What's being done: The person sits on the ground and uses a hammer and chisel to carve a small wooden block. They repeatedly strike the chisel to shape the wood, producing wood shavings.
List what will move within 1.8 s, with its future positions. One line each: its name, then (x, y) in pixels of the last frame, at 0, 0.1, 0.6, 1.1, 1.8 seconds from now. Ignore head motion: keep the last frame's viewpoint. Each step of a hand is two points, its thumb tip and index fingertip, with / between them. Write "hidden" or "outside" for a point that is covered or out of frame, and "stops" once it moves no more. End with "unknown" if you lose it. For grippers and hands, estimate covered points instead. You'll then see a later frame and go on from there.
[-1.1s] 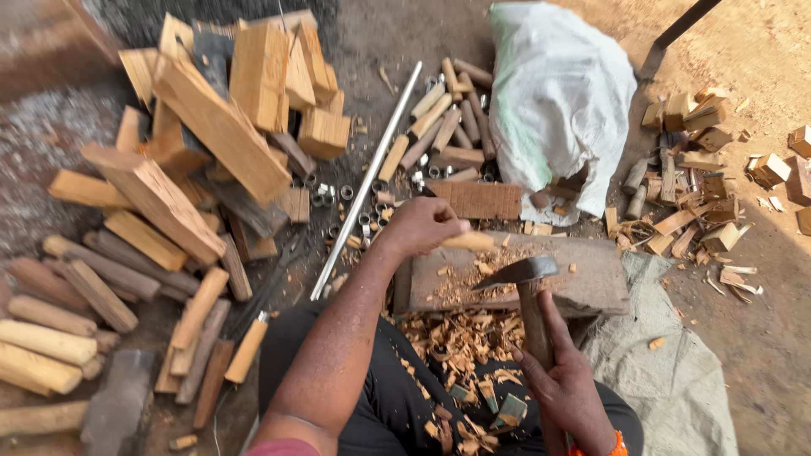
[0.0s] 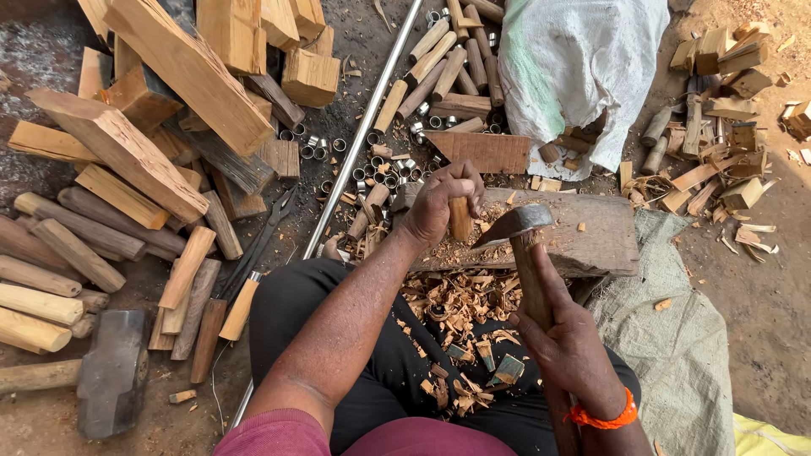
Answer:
adze-like hammer with wooden handle: (530, 266) (538, 260) (547, 249) (551, 248) (501, 255)
right hand: (515, 319)/(545, 248) (524, 325)/(559, 248) (525, 315)/(563, 236) (528, 318)/(569, 240) (498, 312)/(525, 237)

